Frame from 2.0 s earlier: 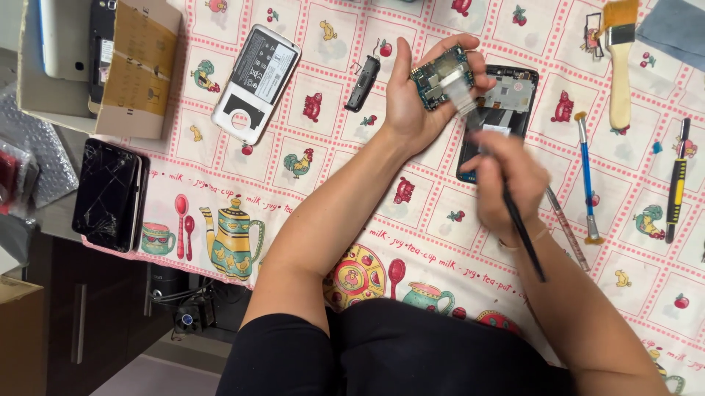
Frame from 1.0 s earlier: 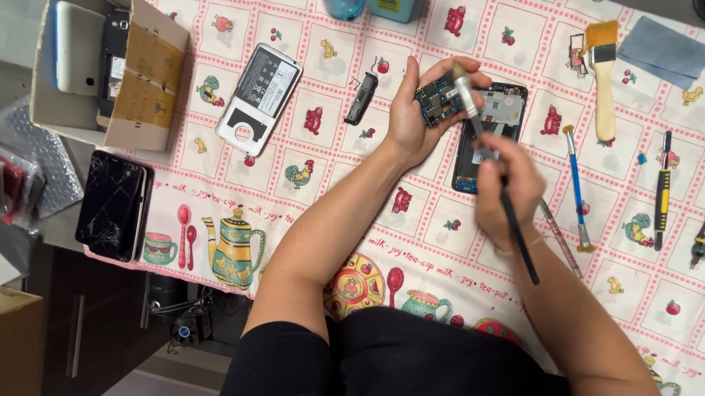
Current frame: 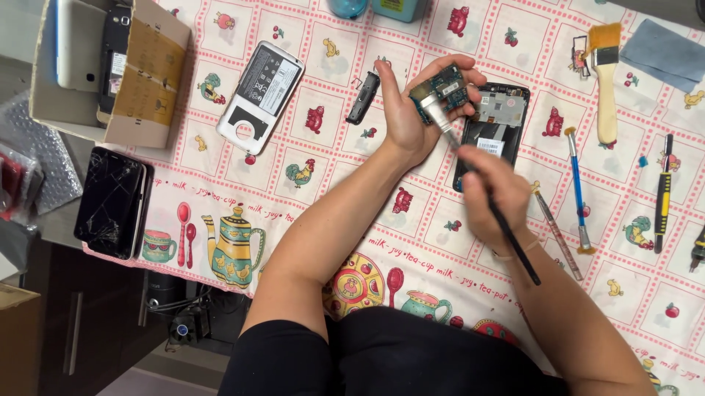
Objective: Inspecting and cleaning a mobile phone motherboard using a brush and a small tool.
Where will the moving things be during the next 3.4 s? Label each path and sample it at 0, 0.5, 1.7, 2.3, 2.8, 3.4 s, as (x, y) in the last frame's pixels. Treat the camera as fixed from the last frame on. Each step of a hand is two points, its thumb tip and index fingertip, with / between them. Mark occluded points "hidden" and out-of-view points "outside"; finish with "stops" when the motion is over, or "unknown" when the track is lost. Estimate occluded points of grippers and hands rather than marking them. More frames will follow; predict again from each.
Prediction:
long black-handled paintbrush: (479, 187) (478, 186) (496, 189) (488, 201) (474, 175) (488, 175)
left hand: (376, 59)/(469, 68) (380, 60)/(473, 71) (379, 55)/(465, 59) (378, 55)/(458, 57) (386, 54)/(462, 58) (391, 52)/(464, 58)
right hand: (472, 172)/(465, 150) (473, 170)/(465, 148) (481, 170)/(474, 154) (471, 184)/(463, 166) (463, 178)/(461, 157) (484, 177)/(473, 159)

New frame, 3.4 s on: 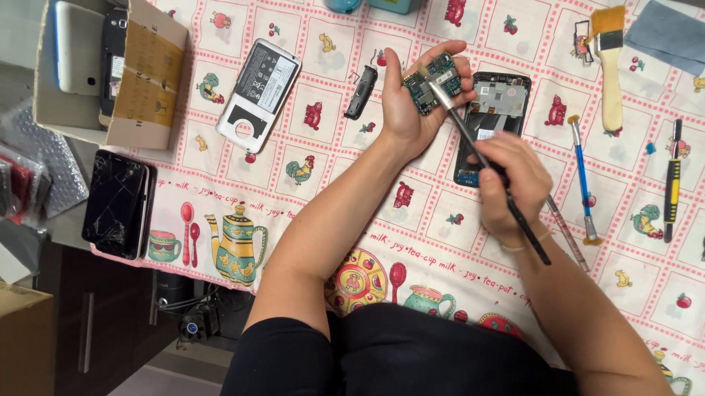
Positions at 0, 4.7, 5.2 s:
green phone motherboard: (433, 84) (452, 84) (451, 86)
left hand: (385, 46)/(460, 49) (456, 66)/(480, 51) (456, 65)/(477, 54)

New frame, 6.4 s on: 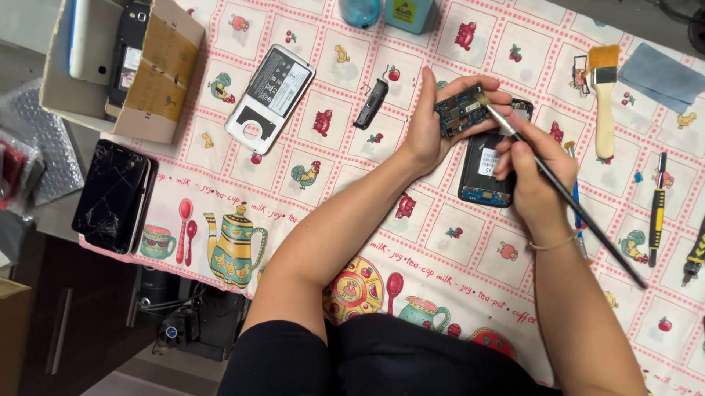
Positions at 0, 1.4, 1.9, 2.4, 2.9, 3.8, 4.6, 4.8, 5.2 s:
green phone motherboard: (462, 111) (463, 109) (465, 109) (466, 112) (458, 107) (451, 100) (461, 110) stops
long black-handled paintbrush: (562, 191) (505, 198) (489, 200) (511, 191) (498, 198) (508, 203) (514, 186) (489, 202) (493, 200)
left hand: (428, 67)/(496, 87) (405, 63)/(499, 84) (412, 65)/(499, 93) (432, 64)/(500, 93) (419, 63)/(489, 87) (401, 62)/(477, 74) (424, 65)/(494, 83) (419, 66)/(494, 86) (414, 66)/(489, 89)
right hand: (517, 142)/(507, 126) (480, 155)/(473, 135) (464, 161)/(454, 140) (485, 151)/(481, 136) (473, 158)/(468, 144) (485, 159)/(484, 153) (493, 148)/(492, 135) (463, 164)/(461, 152) (461, 161)/(459, 152)

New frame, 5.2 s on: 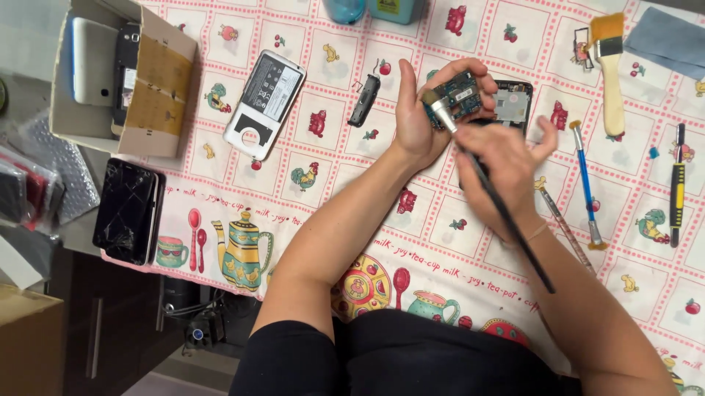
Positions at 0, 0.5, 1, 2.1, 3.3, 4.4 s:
green phone motherboard: (453, 100) (451, 101) (449, 100) (451, 91) (473, 97) (466, 105)
long black-handled paintbrush: (489, 192) (503, 181) (481, 211) (665, 196) stops
blue double-ended brush: (586, 185) (586, 185) (586, 185) (623, 194) (643, 169) (643, 169)
left hand: (401, 59)/(481, 75) (404, 58)/(481, 76) (391, 57)/(482, 71) (367, 49)/(482, 57) (403, 61)/(495, 60) (442, 64)/(506, 70)
right hand: (459, 152)/(456, 143) (478, 141)/(476, 127) (452, 167)/(449, 154) (615, 220)/(607, 200) (454, 124)/(484, 100) (496, 110)/(495, 122)

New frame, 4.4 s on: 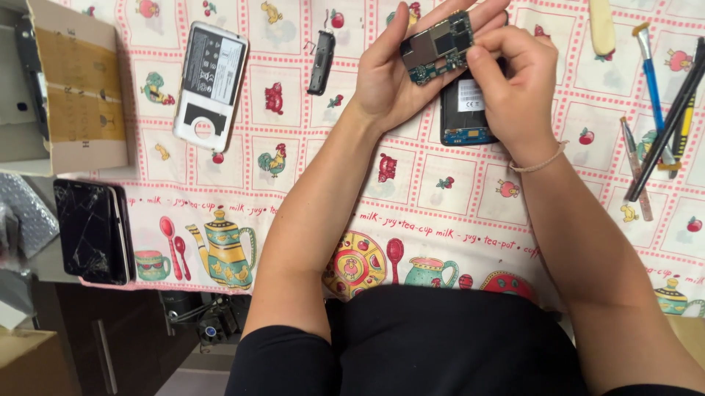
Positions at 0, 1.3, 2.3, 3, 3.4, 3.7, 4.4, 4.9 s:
green phone motherboard: (437, 47) (406, 28) (404, 27) (420, 30) (425, 42) stops
small pinkish clear-handled brush: (636, 168) (638, 150) (627, 31) (571, 86) (455, 76) (470, 66) (447, 75) (431, 96)
left hand: (402, 2)/outside outside outside (390, 3)/outside (384, 0)/outside outside (327, 17)/outside (326, 12)/outside
right hand: (473, 47)/(473, 62) (629, 125)/(641, 116) outside (575, 80)/(587, 28) (482, 96)/(473, 69) (484, 82)/(482, 72) (472, 93)/(467, 83) (459, 107)/(451, 97)

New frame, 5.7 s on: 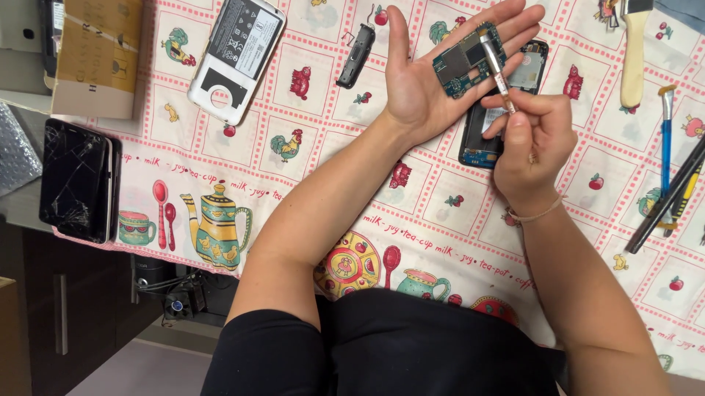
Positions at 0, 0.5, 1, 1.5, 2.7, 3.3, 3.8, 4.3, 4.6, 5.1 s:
small pinkish clear-handled brush: (506, 96) (504, 100) (478, 111) (473, 115) (515, 92) (481, 115) (473, 115) (507, 95) (521, 92) (489, 109)
left hand: (386, 6)/(517, 5) (388, 5)/(518, 7) (390, 2)/(518, 3) (388, 4)/(513, 1) (391, 3)/(517, 3) (392, 3)/(509, 5) stops
right hand: (523, 111)/(517, 101) (521, 112)/(516, 102) (496, 124)/(489, 116) (487, 131)/(479, 123) (533, 108)/(525, 101) (496, 128)/(487, 119) (493, 129)/(483, 121) (528, 109)/(519, 101) (535, 106)/(528, 99) (504, 123)/(496, 115)

